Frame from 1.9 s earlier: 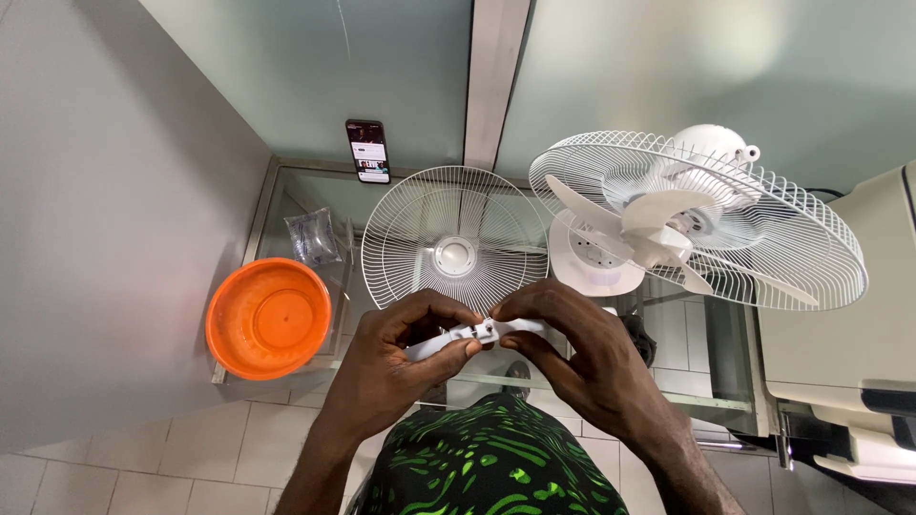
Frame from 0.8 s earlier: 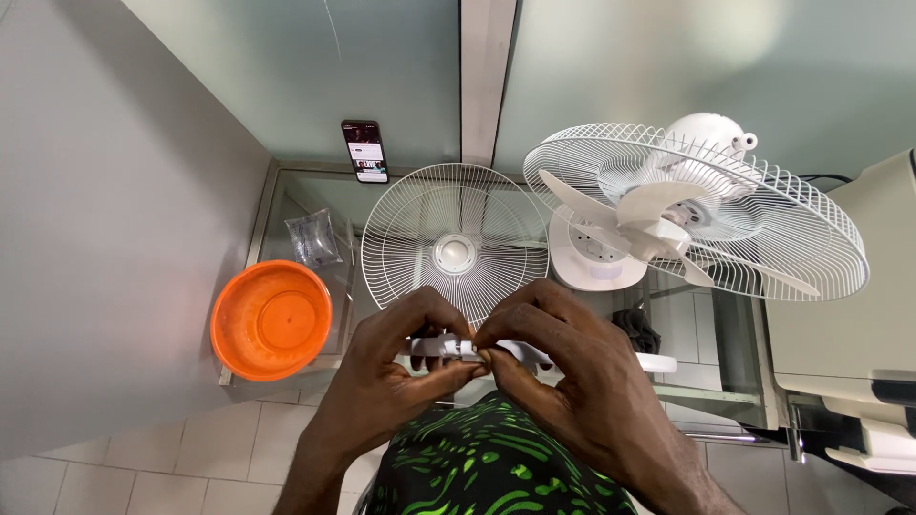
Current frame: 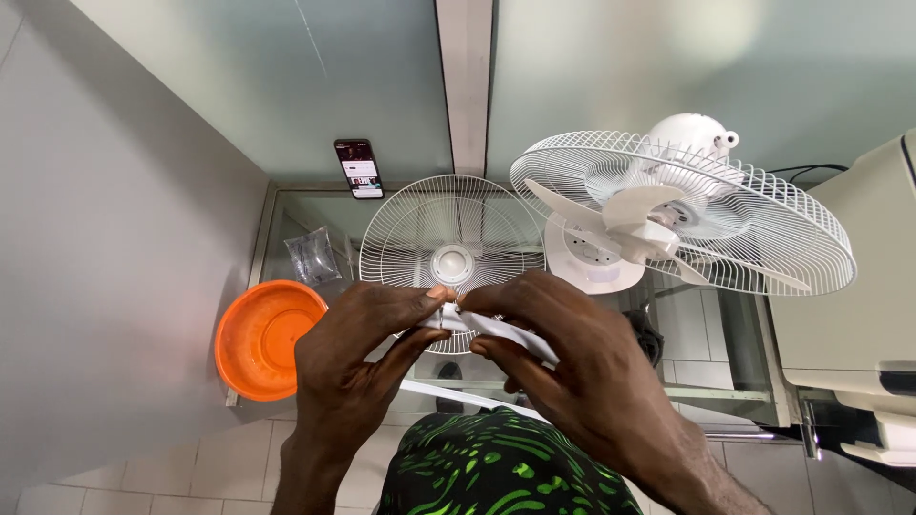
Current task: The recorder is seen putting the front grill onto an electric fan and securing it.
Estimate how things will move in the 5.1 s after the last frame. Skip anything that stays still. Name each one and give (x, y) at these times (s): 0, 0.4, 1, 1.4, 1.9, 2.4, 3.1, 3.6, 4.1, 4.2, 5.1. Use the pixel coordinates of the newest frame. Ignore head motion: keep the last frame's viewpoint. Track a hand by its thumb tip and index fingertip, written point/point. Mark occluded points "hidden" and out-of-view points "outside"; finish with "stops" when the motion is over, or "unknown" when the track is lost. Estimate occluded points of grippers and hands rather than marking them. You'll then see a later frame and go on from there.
white plastic rim ring: (479, 343) (483, 340) (485, 340) (485, 339) (485, 346) (486, 340) (490, 343) (480, 336) (482, 331) (476, 322) (472, 335)
left hand: (445, 335)/(437, 292) (456, 328)/(439, 284) (458, 325)/(438, 286) (463, 327)/(440, 287) (459, 338)/(435, 311) (452, 362)/(441, 325) (452, 361)/(441, 321) (464, 354)/(451, 310) (463, 368)/(439, 308) (456, 379)/(435, 360) (485, 350)/(489, 305)
right hand: (478, 350)/(469, 300) (480, 345)/(467, 305) (485, 335)/(478, 297) (493, 340)/(478, 308) (480, 353)/(469, 318) (484, 370)/(474, 340) (473, 361)/(478, 332) (480, 346)/(485, 320) (500, 327)/(507, 309) (505, 329)/(513, 311) (510, 346)/(518, 327)

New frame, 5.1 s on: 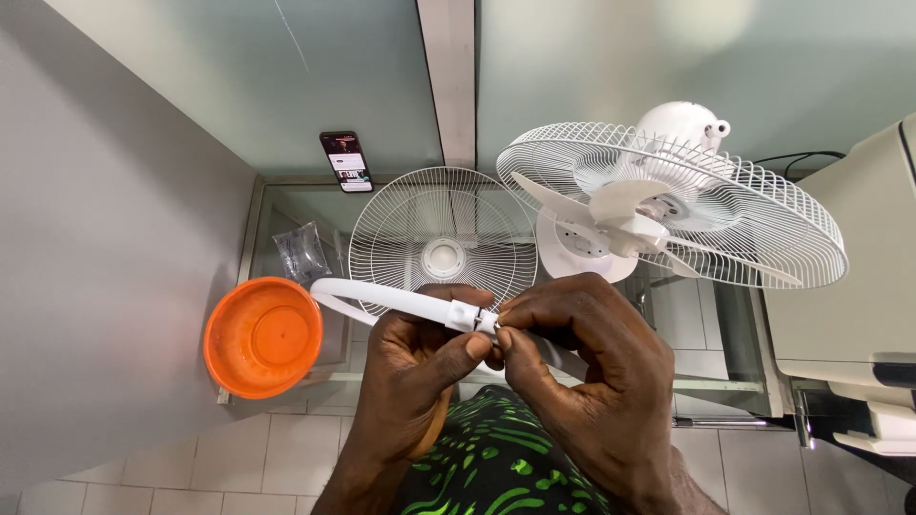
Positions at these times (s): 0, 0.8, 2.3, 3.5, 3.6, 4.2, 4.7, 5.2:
white plastic rim ring: (465, 326) (472, 332) (488, 328) (702, 318) (703, 302) (702, 237) (683, 223) (678, 230)
left hand: (478, 342)/(482, 296) (491, 350)/(489, 296) (493, 332)/(474, 258) (674, 258)/(688, 226) (626, 204)/(630, 178) (545, 153)/(546, 136) (536, 142)/(545, 127) (541, 152)/(547, 137)
right hand: (503, 337)/(511, 318) (518, 348)/(524, 329) (525, 370)/(540, 327) (803, 310)/(829, 270) (856, 314)/(885, 289) (876, 277)/(892, 257) (835, 272)/(851, 255) (824, 274)/(840, 258)

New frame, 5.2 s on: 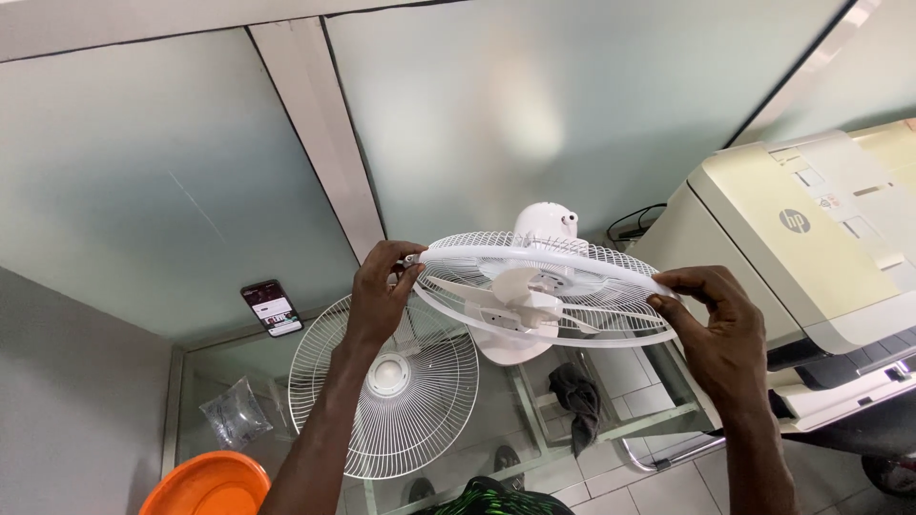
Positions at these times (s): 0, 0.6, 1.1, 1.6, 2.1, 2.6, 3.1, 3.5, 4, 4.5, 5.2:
white plastic rim ring: (545, 296) (571, 289) (562, 284) (550, 283) stops
white wire front grill: (385, 378) (385, 378) (385, 378) (385, 378) (385, 378) (385, 378) (385, 378) (385, 378) (385, 378) (385, 378) (406, 397)
left hand: (422, 265)/(423, 251) (429, 269)/(425, 255) (424, 266)/(420, 252) (410, 272)/(404, 252) (414, 277)/(406, 278) (418, 279)/(405, 284) (420, 279)/(407, 280) (422, 282)/(411, 285) (417, 297)/(403, 282) (342, 448)/(310, 447) (288, 426)/(303, 431)
right hand: (654, 299)/(659, 284) (678, 310)/(688, 302) (663, 313)/(671, 309) (653, 314)/(663, 313) (653, 315)/(662, 316) (648, 315)/(659, 325) (651, 318)/(659, 321) (650, 317)/(658, 323) (642, 330)/(659, 321) (476, 446)/(475, 423) (438, 419)/(437, 417)

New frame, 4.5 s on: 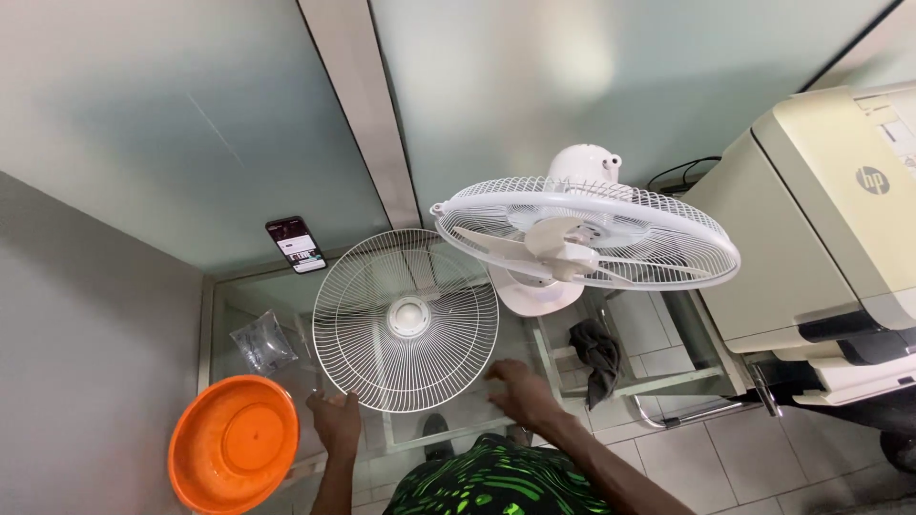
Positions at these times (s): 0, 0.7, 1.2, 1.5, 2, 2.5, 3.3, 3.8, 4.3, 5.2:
white wire front grill: (406, 319) (424, 349) (495, 370) (529, 358) (534, 300) (543, 281) (547, 278) (556, 297) (559, 329) (542, 338)
left hand: (356, 392)/(325, 389) (305, 369)/(319, 375) (367, 359)/(398, 352) (370, 318)/(404, 306) (396, 287)/(403, 283) (410, 275)/(413, 273) (413, 278)/(414, 269) (400, 275)/(408, 260) (398, 291)/(409, 275) (398, 287)/(412, 276)
right hand: (488, 401)/(488, 379) (455, 374)/(455, 372) (578, 405)/(606, 360) (622, 396)/(675, 337) (638, 347)/(694, 326) (651, 325)/(708, 310) (650, 316)/(698, 298) (655, 339)/(714, 313) (674, 353)/(722, 324) (650, 368)/(697, 338)

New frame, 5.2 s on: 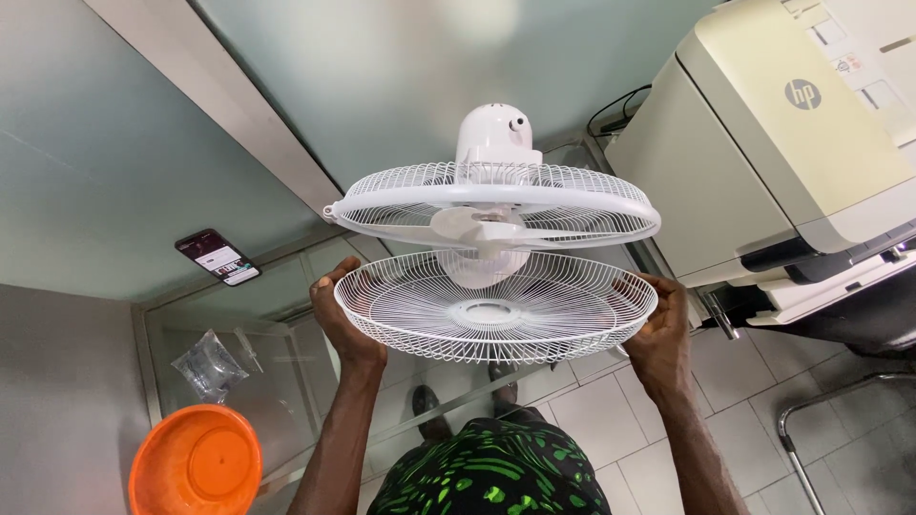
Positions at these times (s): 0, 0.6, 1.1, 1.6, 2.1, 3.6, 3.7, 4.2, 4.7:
white wire front grill: (494, 306) (494, 302) (491, 300) (490, 294) (489, 301) (490, 241) (491, 242) (490, 236) (491, 231)
left hand: (326, 285)/(344, 269) (326, 277)/(345, 264) (322, 274)/(336, 260) (324, 269)/(339, 258) (320, 278)/(336, 269) (326, 233)/(345, 217) (327, 233)/(347, 213) (330, 230)/(347, 211) (328, 225)/(350, 213)
right hand: (602, 316)/(643, 278) (599, 311)/(640, 276) (600, 308)/(638, 272) (593, 304)/(632, 269) (594, 309)/(631, 272) (590, 272)/(638, 247) (593, 270)/(641, 247) (597, 266)/(645, 243) (597, 263)/(644, 221)

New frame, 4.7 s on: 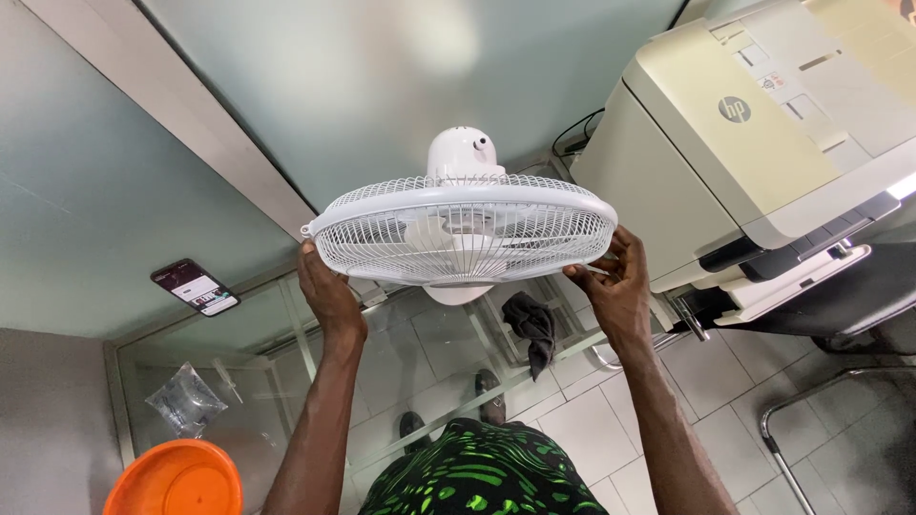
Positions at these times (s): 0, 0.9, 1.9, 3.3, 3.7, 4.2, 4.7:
white plastic rim ring: (462, 232) (465, 227) (453, 196) (405, 300) (403, 297) (402, 290) (397, 299)
white wire front grill: (464, 245) (466, 241) (453, 214) (405, 302) stops
white electric fan: (462, 219) (462, 218) (452, 215) (392, 329) (391, 323) (390, 317) (386, 326)
left hand: (306, 247)/(328, 234) (304, 247)/(319, 229) (267, 234)/(292, 222) (370, 223)/(318, 233) (369, 223)/(312, 238) (364, 221)/(314, 233) (306, 263)/(300, 263)
right hand: (565, 269)/(606, 228) (565, 266)/(602, 226) (561, 234)/(599, 225) (488, 316)/(503, 352) (478, 314)/(497, 352) (483, 309)/(486, 331) (485, 321)/(497, 335)

